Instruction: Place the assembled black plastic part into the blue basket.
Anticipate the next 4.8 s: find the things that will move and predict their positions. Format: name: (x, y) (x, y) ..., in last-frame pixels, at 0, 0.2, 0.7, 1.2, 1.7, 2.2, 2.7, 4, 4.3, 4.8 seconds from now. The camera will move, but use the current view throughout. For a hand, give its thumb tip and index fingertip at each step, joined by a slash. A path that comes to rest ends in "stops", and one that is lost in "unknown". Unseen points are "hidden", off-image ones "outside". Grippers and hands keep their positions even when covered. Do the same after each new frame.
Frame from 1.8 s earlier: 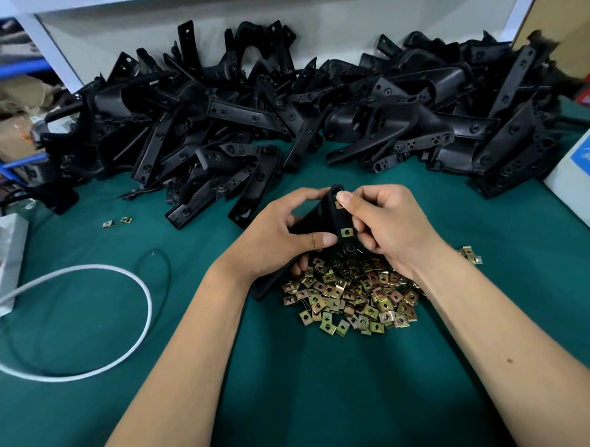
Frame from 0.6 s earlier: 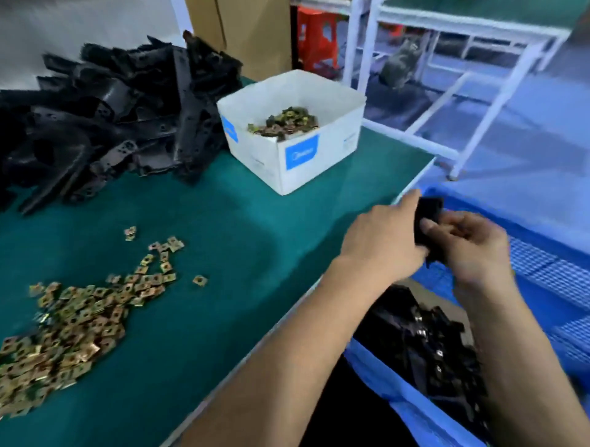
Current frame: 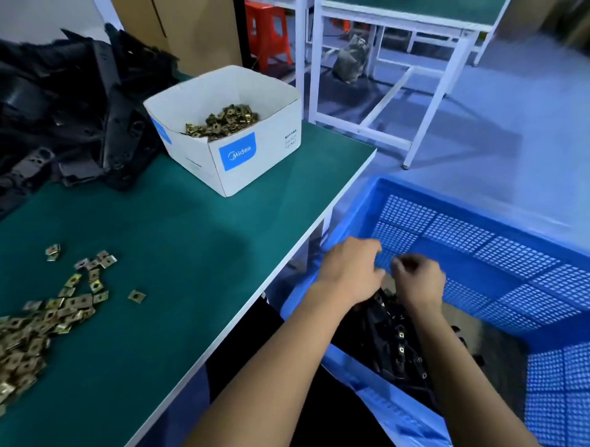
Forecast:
left hand: (380, 267)/(377, 253) (333, 172)/(335, 163) outside outside outside outside outside outside outside outside
right hand: (395, 262)/(394, 264) (358, 170)/(352, 173) outside outside outside outside outside outside outside outside

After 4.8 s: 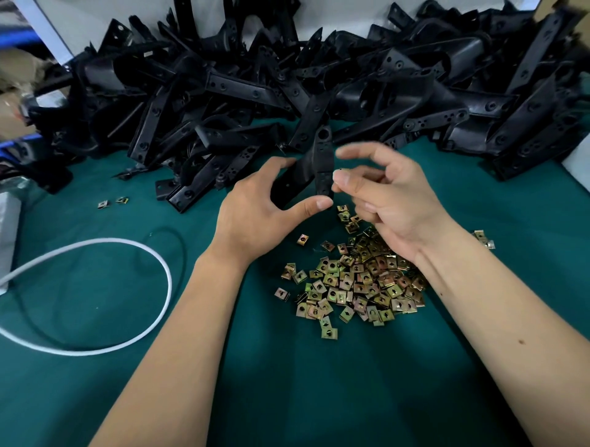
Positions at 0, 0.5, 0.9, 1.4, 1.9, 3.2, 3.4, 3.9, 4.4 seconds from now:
black plastic bracket: (308, 171) (308, 170) (308, 171) (310, 170) (310, 171) (301, 165) (273, 156) (271, 155) (312, 195)
small brass metal clip: (336, 179) (342, 179) (343, 171) (341, 174) (341, 180) (314, 182) (290, 166) (288, 166) (325, 205)
left hand: (331, 194)/(299, 160) (334, 192)/(297, 160) (333, 190)/(297, 159) (335, 192)/(297, 159) (335, 194)/(296, 159) (332, 199)/(294, 120) (307, 180)/(255, 114) (308, 179)/(254, 115) (335, 225)/(315, 155)
right hand: (340, 178)/(340, 162) (344, 164)/(345, 182) (346, 180)/(343, 170) (345, 182)/(346, 173) (342, 188)/(344, 182) (326, 188)/(332, 176) (330, 218)/(307, 185) (312, 248)/(320, 242) (345, 181)/(340, 174)

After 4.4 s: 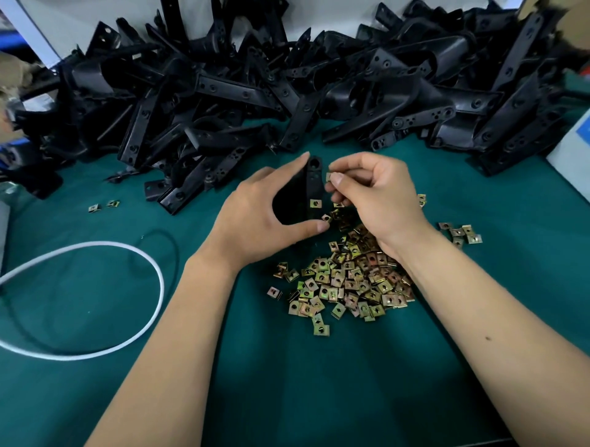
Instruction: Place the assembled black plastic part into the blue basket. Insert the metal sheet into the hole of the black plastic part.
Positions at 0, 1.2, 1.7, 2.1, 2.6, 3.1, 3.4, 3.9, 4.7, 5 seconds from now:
black plastic bracket: (302, 194) (309, 200) (314, 202) (315, 200) (316, 197) (319, 201) (318, 196) (417, 174) outside outside
small brass metal clip: (315, 204) (323, 211) (329, 212) (330, 210) (330, 209) (334, 211) (333, 207) hidden hidden hidden
left hand: (325, 223)/(305, 154) (334, 232)/(315, 156) (342, 229)/(318, 156) (343, 230)/(319, 155) (342, 232)/(318, 150) (348, 236)/(323, 153) (349, 228)/(317, 151) (451, 208)/(403, 116) outside outside
right hand: (335, 179)/(329, 173) (336, 186)/(343, 171) (339, 185)/(345, 171) (337, 182)/(340, 172) (337, 180)/(333, 188) (334, 181)/(333, 193) (349, 163)/(336, 182) (433, 134)/(434, 179) outside outside

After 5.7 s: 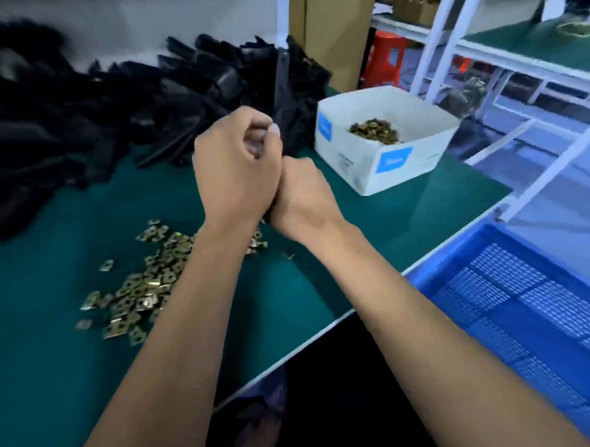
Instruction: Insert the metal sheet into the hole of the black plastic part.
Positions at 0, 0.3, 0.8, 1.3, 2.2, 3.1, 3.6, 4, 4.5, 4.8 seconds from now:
black plastic bracket: hidden hidden outside outside (118, 215) (76, 210) (89, 213) (95, 211) (104, 212) (101, 215)
small brass metal clip: hidden hidden hidden hidden hidden (120, 194) (121, 193) (122, 192) (120, 197) (115, 205)
left hand: (269, 128)/(274, 128) (23, 197)/(32, 195) outside outside (135, 228)/(109, 166) (82, 194)/(77, 221) (90, 199)/(80, 214) (96, 205)/(79, 190) (105, 209)/(88, 186) (112, 216)/(90, 188)
right hand: (272, 194)/(270, 196) (75, 260)/(103, 239) (104, 272)/(91, 266) (95, 203)/(84, 202) (138, 165)/(121, 161) (127, 200)/(113, 188) (129, 194)/(123, 187) (129, 194)/(125, 188) (123, 198)/(123, 185) (114, 206)/(115, 191)

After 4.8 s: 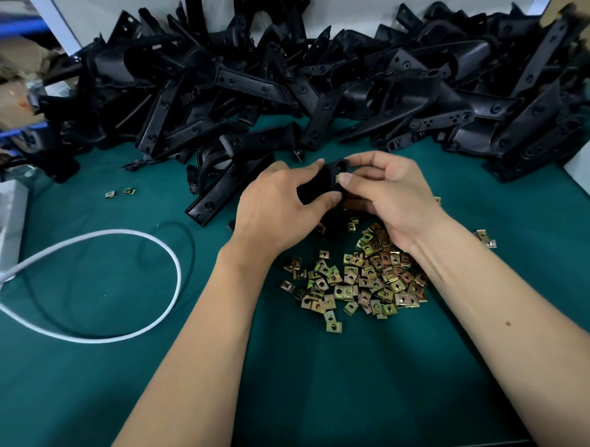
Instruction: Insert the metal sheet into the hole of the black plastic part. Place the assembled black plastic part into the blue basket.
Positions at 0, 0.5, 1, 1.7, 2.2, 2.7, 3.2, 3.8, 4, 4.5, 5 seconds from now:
black plastic bracket: (323, 184) (276, 163) (297, 172) (300, 169) (309, 175) (308, 167) (305, 172) outside outside outside hidden
small brass metal clip: (338, 178) (286, 148) (310, 158) (312, 154) (323, 162) (323, 155) (320, 162) hidden hidden hidden hidden
left hand: (335, 189)/(321, 155) (286, 157)/(263, 139) (299, 169)/(289, 147) (302, 168)/(292, 144) (316, 176)/(304, 149) (323, 166)/(295, 134) (321, 171)/(288, 140) outside outside outside outside
right hand: (339, 179)/(342, 164) (307, 236)/(324, 231) (326, 186)/(324, 185) (331, 185)/(334, 177) (331, 194)/(345, 172) (332, 179)/(325, 156) (328, 179)/(325, 157) outside outside outside outside

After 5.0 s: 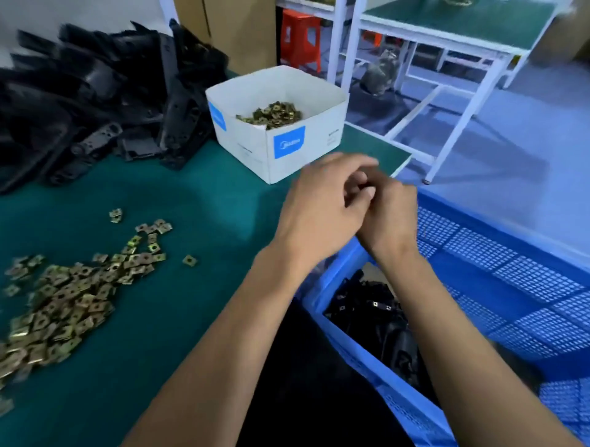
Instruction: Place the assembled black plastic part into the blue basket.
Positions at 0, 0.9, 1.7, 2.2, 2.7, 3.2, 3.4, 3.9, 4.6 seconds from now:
left hand: (366, 191)/(376, 165) outside outside outside outside outside outside outside outside
right hand: (354, 190)/(348, 194) outside outside outside outside outside outside outside outside

